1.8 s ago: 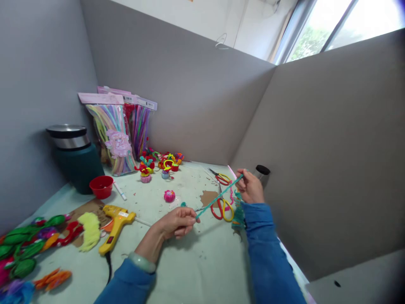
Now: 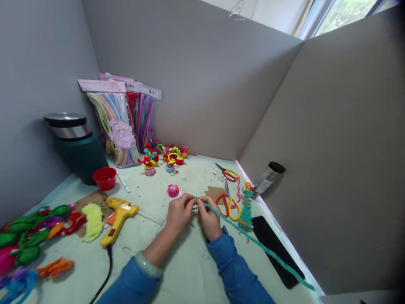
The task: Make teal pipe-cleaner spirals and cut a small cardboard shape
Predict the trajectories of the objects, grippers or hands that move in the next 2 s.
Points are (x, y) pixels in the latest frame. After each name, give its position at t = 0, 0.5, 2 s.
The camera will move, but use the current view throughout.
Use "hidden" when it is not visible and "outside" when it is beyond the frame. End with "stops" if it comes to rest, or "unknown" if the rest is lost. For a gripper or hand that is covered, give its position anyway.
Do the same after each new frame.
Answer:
long teal pipe cleaner: (252, 239) (246, 224) (232, 189)

